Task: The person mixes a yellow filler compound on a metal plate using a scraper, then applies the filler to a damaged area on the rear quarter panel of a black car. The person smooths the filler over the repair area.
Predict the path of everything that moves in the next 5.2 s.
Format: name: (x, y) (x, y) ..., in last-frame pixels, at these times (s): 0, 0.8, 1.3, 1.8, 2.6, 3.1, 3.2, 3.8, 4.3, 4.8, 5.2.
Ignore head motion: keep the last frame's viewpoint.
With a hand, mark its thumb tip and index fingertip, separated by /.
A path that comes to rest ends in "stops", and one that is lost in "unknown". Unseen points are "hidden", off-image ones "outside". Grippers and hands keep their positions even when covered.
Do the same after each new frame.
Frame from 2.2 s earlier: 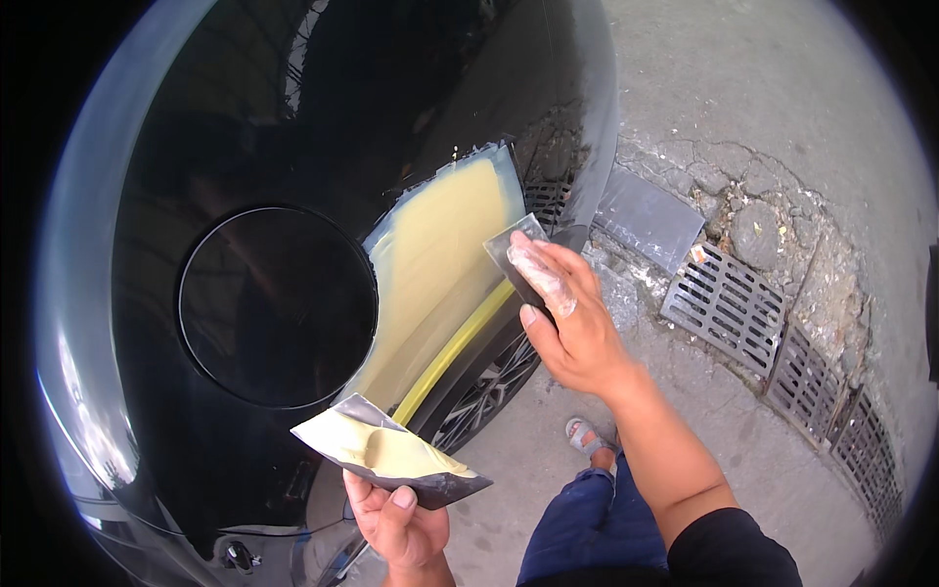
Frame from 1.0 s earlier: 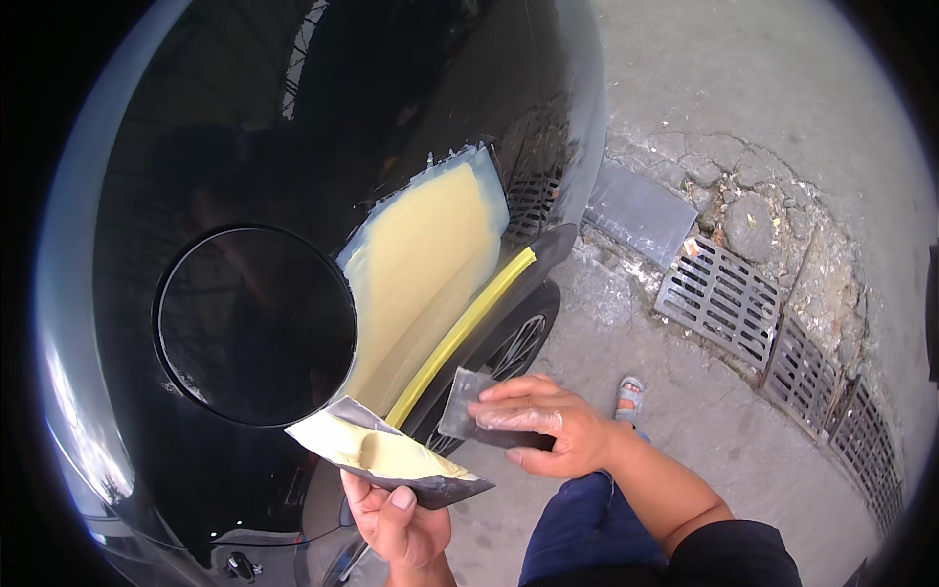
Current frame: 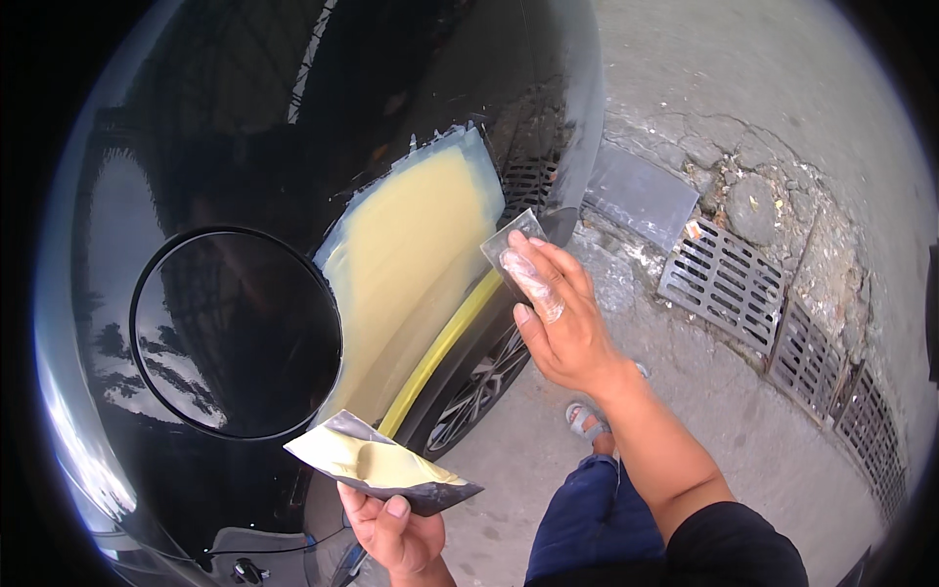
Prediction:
metal plate with yellow filler: (379, 464) (381, 467) (371, 409) (370, 449) (392, 438) (392, 436) (394, 438) (400, 452) (408, 438) (406, 449) (414, 435)
flat metal scraper: (519, 255) (527, 200) (491, 369) (506, 176) (505, 242) (525, 314) (531, 203) (485, 237) (513, 429) (493, 177) (535, 315)
left hand: (400, 504)/(346, 443) (402, 506)/(348, 444) (412, 463)/(347, 413) (406, 493)/(338, 450) (419, 480)/(358, 428) (420, 485)/(353, 413) (421, 487)/(355, 416) (423, 494)/(365, 434) (429, 485)/(375, 412) (429, 492)/(372, 426) (436, 478)/(386, 412)
right hand: (526, 310)/(510, 262) (546, 260)/(526, 208) (520, 433)/(483, 413) (526, 235)/(504, 186) (510, 291)/(492, 252) (543, 362)/(521, 319) (542, 260)/(532, 201) (491, 290)/(467, 257) (546, 478)/(516, 446) (509, 234)/(485, 192) (535, 367)/(523, 308)

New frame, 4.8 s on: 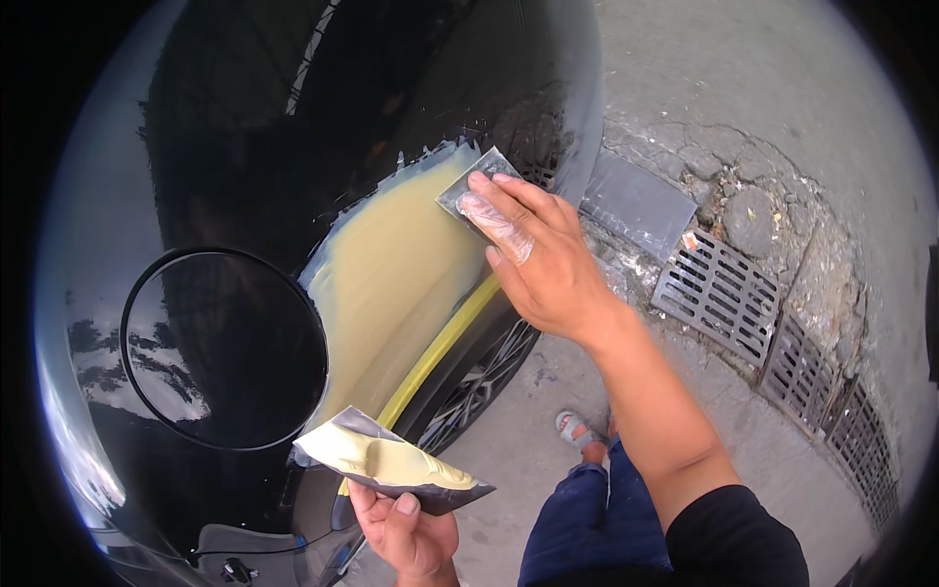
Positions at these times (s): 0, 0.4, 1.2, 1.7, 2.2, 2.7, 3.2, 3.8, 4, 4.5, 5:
metal plate with yellow filler: (390, 462) (398, 449) outside outside outside outside (374, 571) (431, 557) stops
flat metal scraper: (483, 192) (521, 334) outside outside hidden outside (460, 524) (365, 424) (360, 425) (391, 434) (402, 420)
left hand: (412, 505)/(357, 438) (418, 493)/(371, 425) outside outside outside outside outside/(358, 560) (423, 572)/(417, 548) (424, 571)/(417, 548) (425, 571)/(420, 546) (430, 574)/(425, 550)
right hand: (498, 251)/(474, 208) (520, 385)/(508, 328) outside/(586, 540) unknown

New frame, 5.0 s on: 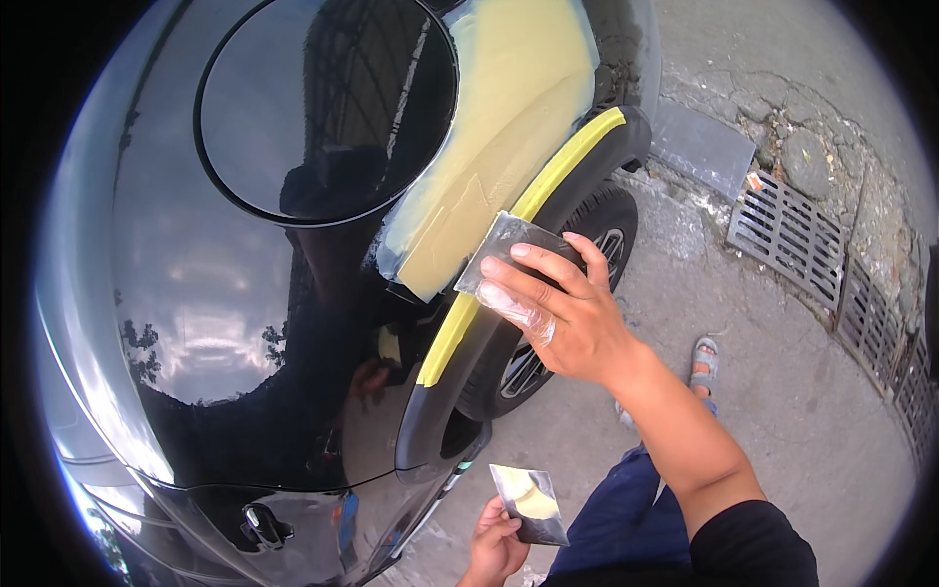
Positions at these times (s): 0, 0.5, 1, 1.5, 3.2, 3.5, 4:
metal plate with yellow filler: (528, 503) (529, 506) (529, 503) (535, 500) (541, 487) (542, 487) (498, 364)
flat metal scraper: (514, 261) (517, 248) (530, 213) (525, 214) (524, 231) (551, 169) (612, 259)
left hand: (516, 526)/(514, 493) (517, 526)/(514, 493) (518, 524)/(515, 491) (523, 520)/(521, 487) (530, 511)/(527, 475) (529, 510)/(525, 474) (509, 415)/(473, 355)
right hand: (521, 314)/(491, 292) (519, 302)/(491, 281) (535, 271)/(511, 241) (525, 272)/(504, 241) (526, 277)/(499, 251) (554, 228)/(535, 193) (624, 316)/(614, 271)

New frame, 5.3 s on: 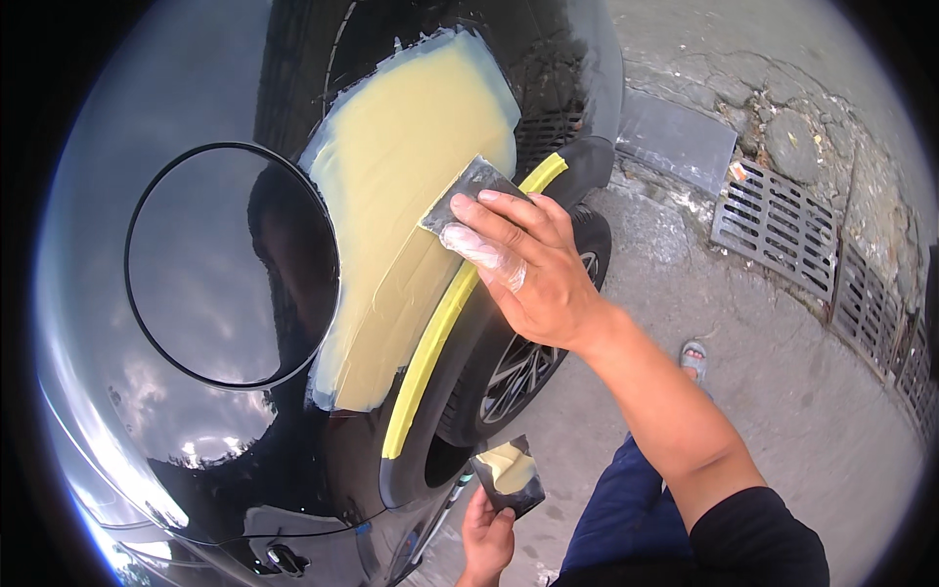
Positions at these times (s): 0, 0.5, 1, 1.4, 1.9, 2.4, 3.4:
metal plate with yellow filler: (509, 475) (510, 468) (514, 462) (517, 461) (523, 461) (519, 467) (506, 481)
flat metal scraper: (475, 207) (498, 177) (509, 171) (518, 161) (490, 238) (495, 255) (468, 285)
left hand: (511, 516)/(491, 473) (509, 505)/(492, 463) (511, 501)/(497, 459) (514, 501)/(501, 457) (519, 503)/(506, 458) (518, 505)/(504, 463) (510, 514)/(488, 474)
right hand: (489, 267)/(458, 242) (509, 238)/(484, 203) (517, 234)/(495, 195) (530, 222)/(510, 178) (498, 295)/(471, 263) (504, 307)/(479, 277) (481, 337)/(446, 319)

